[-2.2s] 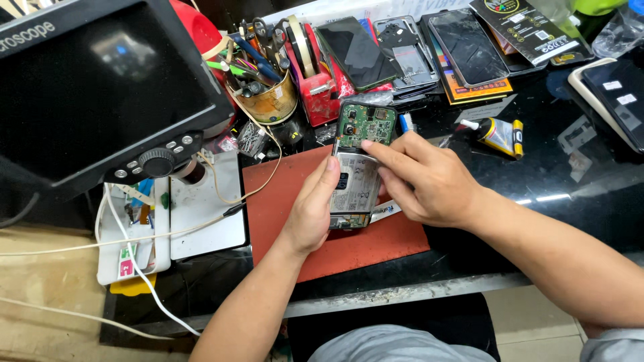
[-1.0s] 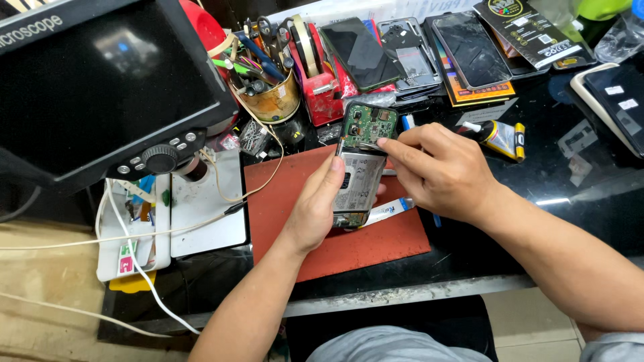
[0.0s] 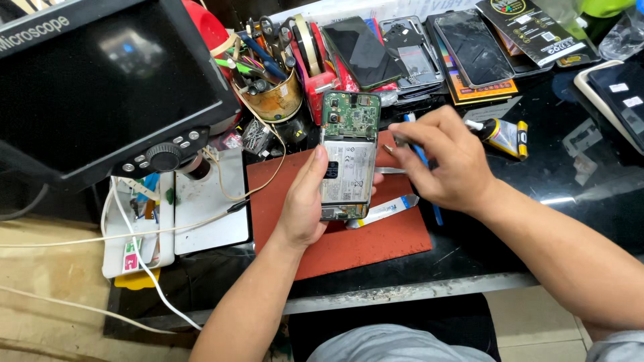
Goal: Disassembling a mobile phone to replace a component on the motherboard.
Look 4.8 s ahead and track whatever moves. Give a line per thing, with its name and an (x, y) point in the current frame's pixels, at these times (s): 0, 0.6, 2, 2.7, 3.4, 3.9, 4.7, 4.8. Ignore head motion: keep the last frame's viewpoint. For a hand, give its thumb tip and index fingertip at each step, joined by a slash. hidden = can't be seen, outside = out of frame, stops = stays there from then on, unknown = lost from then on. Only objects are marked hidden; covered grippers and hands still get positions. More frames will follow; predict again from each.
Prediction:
opened phone with silver battery: (348, 159) (359, 164) (348, 159) (331, 152) (323, 146) (302, 138) stops
metal tweezers: hidden hidden (479, 302) (500, 320) (376, 219) (384, 177) (373, 190) (372, 190)
small green charging board: (348, 211) (353, 216) (347, 209) (340, 204) (342, 199) (332, 186) stops
green motherboard: (350, 115) (366, 122) (349, 113) (327, 106) (311, 104) (284, 99) (280, 101) (279, 101)
left hand: (323, 151)/(359, 145) (337, 155)/(369, 145) (321, 146)/(361, 143) (291, 142)/(347, 129) (285, 147)/(337, 121) (274, 143)/(302, 116) stops
right hand: (394, 149)/(394, 129) (390, 156)/(380, 142) (537, 343)/(538, 340) (454, 275)/(460, 262) (363, 203)/(358, 189) (381, 176)/(368, 169) (371, 191)/(363, 184) (372, 191)/(363, 184)

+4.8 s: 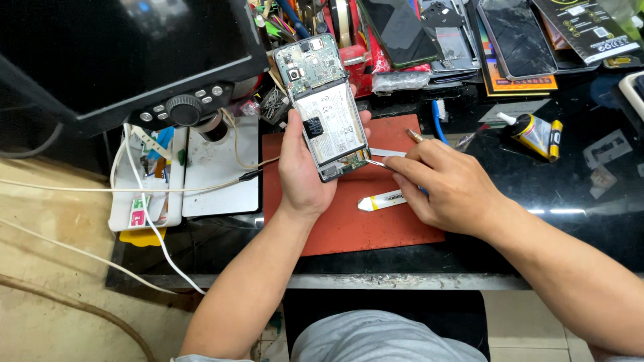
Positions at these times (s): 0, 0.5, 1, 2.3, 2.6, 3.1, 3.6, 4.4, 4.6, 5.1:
opened phone with silver battery: (322, 110) (324, 111) (328, 112) (335, 113) (340, 114) (336, 114) (337, 115) (335, 116) (334, 117) (345, 109)
metal tweezers: (394, 171) (400, 175) (386, 176) (380, 174) (379, 175) (378, 175) (379, 176) (377, 176) (416, 186) (451, 159)
small green charging board: (349, 163) (351, 165) (355, 166) (358, 170) (360, 171) (359, 171) (360, 172) (360, 171) (361, 171) (374, 160)
green motherboard: (308, 64) (309, 67) (315, 66) (328, 67) (333, 68) (328, 68) (330, 70) (326, 70) (324, 72) (335, 65)
left hand: (295, 111)/(328, 86) (295, 112)/(327, 86) (298, 113)/(332, 86) (308, 110)/(346, 93) (314, 113)/(352, 96) (310, 112)/(345, 91) (312, 113)/(347, 92) (310, 113)/(344, 93) (307, 111)/(338, 94) (369, 141)/(340, 101)
right hand: (394, 172)/(386, 164) (395, 177)/(387, 168) (387, 178)/(380, 171) (383, 179)/(377, 170) (383, 181)/(377, 173) (379, 181)/(374, 170) (384, 180)/(379, 172) (383, 178)/(378, 174) (391, 175)/(384, 167) (454, 146)/(454, 122)

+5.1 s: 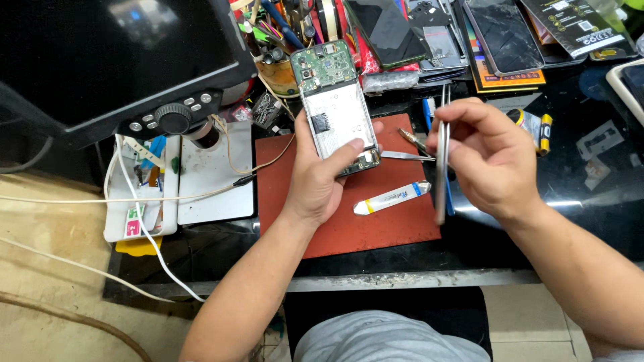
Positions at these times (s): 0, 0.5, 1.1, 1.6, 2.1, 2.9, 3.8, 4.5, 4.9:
opened phone with silver battery: (335, 111) (343, 107) (353, 108) (360, 113) (335, 106) (334, 107) (332, 105) (337, 101) (337, 102)
metal tweezers: (442, 156) (439, 167) (433, 175) (434, 177) (447, 192) (436, 200) (448, 191) stops
small green charging board: (366, 160) (377, 159) (385, 164) (386, 171) (370, 157) (368, 158) (369, 158) (374, 158) (375, 159)
green motherboard: (323, 67) (332, 65) (343, 66) (355, 71) (320, 64) (322, 65) (320, 61) (325, 57) (325, 58)
left hand: (360, 142)/(329, 103) (373, 160)/(335, 103) (375, 166)/(339, 104) (377, 164)/(347, 105) (359, 151)/(319, 95) (357, 148)/(319, 93) (356, 150)/(317, 91) (366, 156)/(326, 95) (367, 156)/(327, 96)
right hand: (445, 143)/(443, 119) (399, 155)/(398, 141) (392, 160)/(395, 144) (398, 149)/(395, 147) (415, 160)/(403, 142) (400, 177)/(396, 180) (406, 171)/(405, 174) stops

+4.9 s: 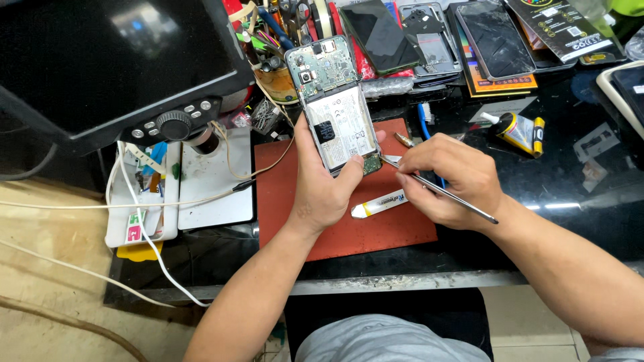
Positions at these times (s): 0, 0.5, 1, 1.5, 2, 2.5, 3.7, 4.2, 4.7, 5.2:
opened phone with silver battery: (332, 108) (333, 108) (334, 110) (334, 110) (330, 108) (328, 107) (335, 112) (321, 116) (318, 115) (344, 126)
metal tweezers: (440, 190) (452, 168) (452, 159) (451, 160) (456, 170) (449, 182) (453, 163) (529, 56) (493, 52) (510, 100)
small green charging board: (370, 163) (371, 165) (371, 166) (371, 167) (370, 164) (368, 164) (375, 180) (453, 52) (434, 54) (434, 54)
green motherboard: (320, 65) (322, 65) (323, 67) (323, 66) (317, 64) (315, 64) (325, 67) (308, 75) (304, 72) (339, 80)
left hand: (363, 160)/(323, 102) (360, 161)/(322, 101) (359, 159)/(320, 99) (361, 162)/(322, 102) (358, 160)/(318, 100) (358, 159)/(318, 99) (352, 151)/(321, 99) (333, 139)/(313, 103) (327, 139)/(309, 102) (348, 152)/(340, 116)
right hand: (400, 170)/(397, 173) (408, 166)/(410, 162) (412, 162)/(415, 152) (410, 164)/(412, 156) (411, 166)/(415, 158) (402, 170)/(405, 169) (414, 173)/(416, 166) (477, 52)/(486, 50) (462, 53)/(466, 47) (462, 85)/(470, 78)

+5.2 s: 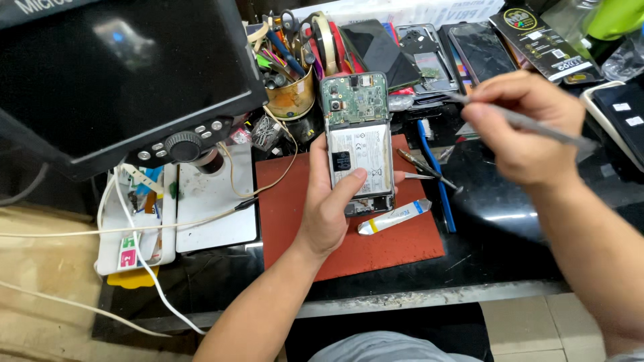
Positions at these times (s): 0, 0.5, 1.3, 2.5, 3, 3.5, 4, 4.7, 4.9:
opened phone with silver battery: (359, 145) (373, 154) (391, 162) (393, 166) (389, 165) (369, 156) (366, 157) stops
metal tweezers: (518, 120) (501, 150) (499, 158) (497, 141) (515, 141) (381, 24) (381, 25) (385, 27) (386, 26)
green motherboard: (354, 100) (378, 108) (406, 119) (409, 121) (400, 119) (372, 108) (369, 111) stops
black phone with green edge: (378, 55) (378, 55) (378, 55) (378, 55) (378, 55) (374, 50) (377, 14) outside outside
left hand: (365, 171)/(353, 134) (374, 169)/(363, 137) (392, 179)/(382, 149) (393, 179)/(385, 151) (388, 178)/(379, 150) (371, 162)/(361, 141) (366, 163)/(357, 142) stops
right hand: (471, 105)/(479, 98) (461, 134)/(468, 129) (454, 140)/(462, 136) (457, 139)/(461, 128) (481, 121)/(464, 118) (348, 35)/(402, 41) (360, 34)/(407, 2) (363, 28)/outside (364, 25)/outside

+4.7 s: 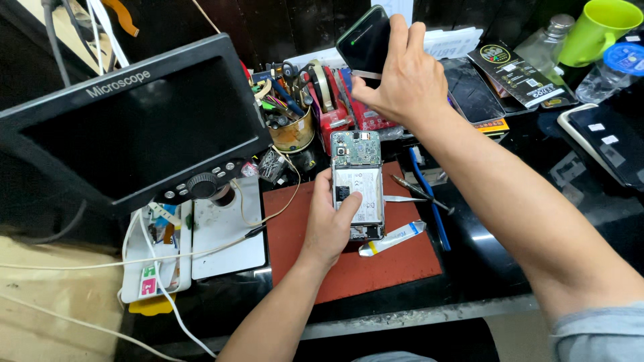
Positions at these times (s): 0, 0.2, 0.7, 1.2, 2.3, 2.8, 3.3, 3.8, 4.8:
opened phone with silver battery: (357, 186) (357, 185) (354, 183) (349, 180) (359, 177) (349, 189) (346, 187) (364, 165) (412, 88)
metal tweezers: (370, 75) (371, 74) (357, 41) (354, 31) hidden hidden (437, 60) hidden hidden
green motherboard: (355, 149) (355, 148) (351, 146) (344, 143) (372, 156) (439, 68) (412, 91) (412, 91) hidden
black phone with green edge: (368, 45) (369, 44) (361, 23) (359, 50) (364, 56) stops
left hand: (357, 192)/(348, 171) (357, 192)/(348, 170) (354, 190)/(343, 168) (350, 188)/(339, 166) (360, 191)/(348, 163) (343, 197)/(335, 176) (344, 193)/(333, 174) (352, 192)/(354, 160) (347, 185)/(333, 152)
right hand: (352, 76)/(395, 25) (352, 74)/(397, 22) (345, 40)/(386, 8) (339, 29)/(373, 8) (398, 143)/(396, 135) (457, 63)/(465, 57) (428, 73)/(435, 70) (361, 207)/(385, 158) (394, 95)/(435, 85)

